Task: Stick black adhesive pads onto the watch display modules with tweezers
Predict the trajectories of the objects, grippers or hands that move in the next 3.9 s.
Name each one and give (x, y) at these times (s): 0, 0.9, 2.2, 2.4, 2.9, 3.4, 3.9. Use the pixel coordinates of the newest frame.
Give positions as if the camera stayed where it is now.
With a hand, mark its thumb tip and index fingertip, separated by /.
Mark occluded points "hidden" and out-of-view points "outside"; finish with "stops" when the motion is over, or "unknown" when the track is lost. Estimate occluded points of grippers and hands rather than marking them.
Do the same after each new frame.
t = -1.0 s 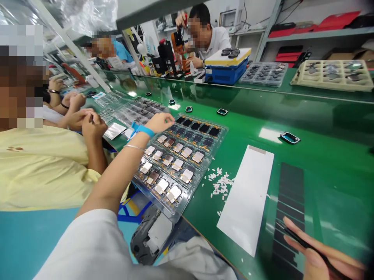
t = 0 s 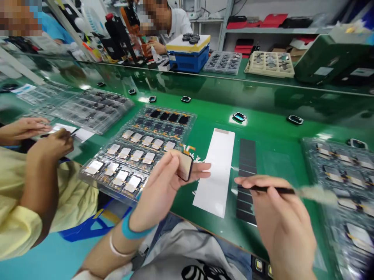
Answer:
black tweezers with taped grip: (283, 191) (219, 202) (244, 172) (244, 175) (243, 182) (288, 139) (251, 125)
watch display module with orange flex cable: (183, 166) (207, 174) (211, 179) (211, 179) (211, 178) (220, 185) (222, 188)
left hand: (181, 150)/(181, 167) (215, 174)/(216, 176) (214, 180)/(213, 181) (214, 180)/(214, 180) (214, 178)/(213, 180) (220, 185)/(223, 185) (222, 190)/(227, 188)
right hand: (268, 189)/(258, 188) (227, 180)/(219, 173) (218, 178)/(218, 185) (216, 179)/(216, 183) (218, 177)/(219, 186) (266, 131)/(249, 141) (234, 126)/(240, 127)

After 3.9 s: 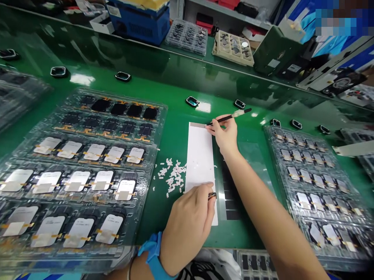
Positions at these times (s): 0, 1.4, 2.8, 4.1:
black tweezers with taped grip: (229, 117) (233, 119) (256, 204) (255, 204)
watch display module with orange flex cable: (212, 195) (210, 194) (201, 192) (201, 192)
small gray adhesive patch: (202, 126) (207, 126) (204, 193) (206, 192)
left hand: (212, 198)/(217, 194) (210, 197)/(215, 194) (200, 186)/(204, 186) (204, 187)/(203, 187)
right hand: (213, 118)/(218, 119) (215, 120)/(220, 120) (230, 195)/(240, 197) (231, 195)/(240, 198)

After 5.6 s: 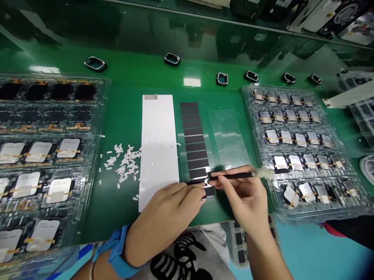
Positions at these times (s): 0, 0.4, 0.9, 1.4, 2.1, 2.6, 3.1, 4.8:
black tweezers with taped grip: (248, 175) (248, 176) (280, 187) (260, 225) (241, 231) (240, 220) (240, 221) hidden
watch display module with orange flex cable: (198, 184) (197, 185) (188, 196) (171, 195) (166, 187) (168, 184) (170, 183) outside
small black adhesive pad: (209, 176) (209, 176) (218, 175) (171, 194) (171, 186) (173, 183) (175, 182) hidden
left hand: (200, 198)/(203, 200) (199, 197)/(203, 198) (196, 194)/(201, 189) (182, 188)/(195, 172) (176, 189)/(184, 152) (174, 186)/(181, 151) (173, 187)/(183, 151) (2, 109)/(12, 108)
right hand: (220, 177)/(225, 174) (221, 178)/(226, 175) (241, 180)/(255, 182) (205, 200)/(222, 209) (192, 200)/(211, 212) (194, 195)/(210, 203) (192, 196)/(205, 204) unknown

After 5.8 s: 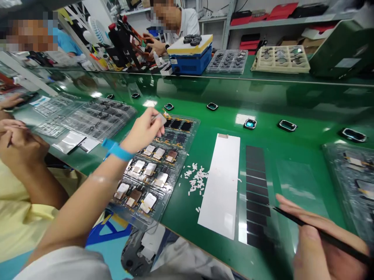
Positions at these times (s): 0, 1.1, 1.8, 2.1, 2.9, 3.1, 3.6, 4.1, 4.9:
black tweezers with taped grip: (327, 236) (221, 226) (254, 193) (252, 191) (248, 198) (248, 198) (257, 140) (253, 130) (266, 190)
watch display module with orange flex cable: (160, 121) (210, 197) (212, 198) (212, 199) (213, 198) (213, 198) (225, 207) (227, 208) (203, 192)
small gray adhesive patch: (223, 136) (223, 136) (223, 136) (223, 136) (223, 136) (223, 136) (223, 136) (223, 136) (230, 198)
left hand: (162, 121)/(164, 122) (215, 196)/(220, 197) (217, 200)/(217, 197) (218, 201)/(218, 199) (218, 198)/(218, 198) (218, 199)/(217, 198) (226, 209)/(232, 206) (226, 211)/(232, 208) (204, 193)/(212, 189)
right hand: (298, 224)/(294, 221) (227, 197)/(219, 191) (224, 196)/(223, 204) (224, 198)/(222, 208) (222, 198)/(221, 205) (224, 196)/(221, 203) (246, 142)/(248, 158) (237, 127)/(244, 129) (251, 187)/(262, 188)

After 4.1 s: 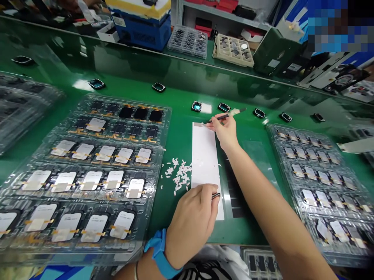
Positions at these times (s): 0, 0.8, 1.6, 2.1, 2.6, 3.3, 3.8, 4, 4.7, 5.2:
black tweezers with taped grip: (225, 117) (250, 171) (255, 190) (256, 190) (259, 191) (272, 206) (250, 201) (248, 201) (279, 205) (270, 202)
watch display module with orange flex cable: (215, 195) (196, 191) (209, 196) (205, 196) (209, 196) (216, 197) (194, 194) (197, 191) (196, 189) (214, 193)
small gray adhesive patch: (199, 124) (219, 187) (222, 208) (218, 199) (220, 201) (221, 199) (214, 205) (213, 205) (231, 212) (215, 194)
left hand: (216, 199)/(219, 194) (197, 191)/(205, 184) (208, 190)/(210, 195) (207, 198)/(209, 197) (214, 221)/(220, 215) (213, 191)/(219, 190) (201, 199)/(197, 183) (205, 200)/(203, 185) (207, 194)/(203, 180) (210, 188)/(216, 186)
right hand: (210, 115)/(217, 116) (239, 172)/(244, 170) (244, 193)/(247, 191) (237, 191)/(243, 190) (239, 192)/(245, 192) (253, 199)/(260, 202) (230, 203)/(234, 203) (227, 203)/(232, 202) (256, 205)/(266, 205) (245, 194)/(255, 198)

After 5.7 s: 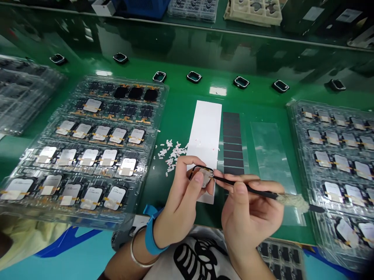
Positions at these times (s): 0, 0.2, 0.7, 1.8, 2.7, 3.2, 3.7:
black tweezers with taped grip: (268, 194) (267, 194) (266, 194) (270, 199) (279, 199) (283, 211) (281, 214)
left hand: (200, 170)/(206, 170) (199, 170)/(206, 170) (199, 169)/(205, 169) (204, 168)/(199, 171) (210, 178)/(207, 176) stops
right hand: (236, 181)/(251, 187) (235, 181)/(250, 185) (234, 180)/(248, 185) (240, 187)/(256, 190) (233, 185)/(252, 188) (233, 188)/(255, 197) (230, 191)/(252, 199)

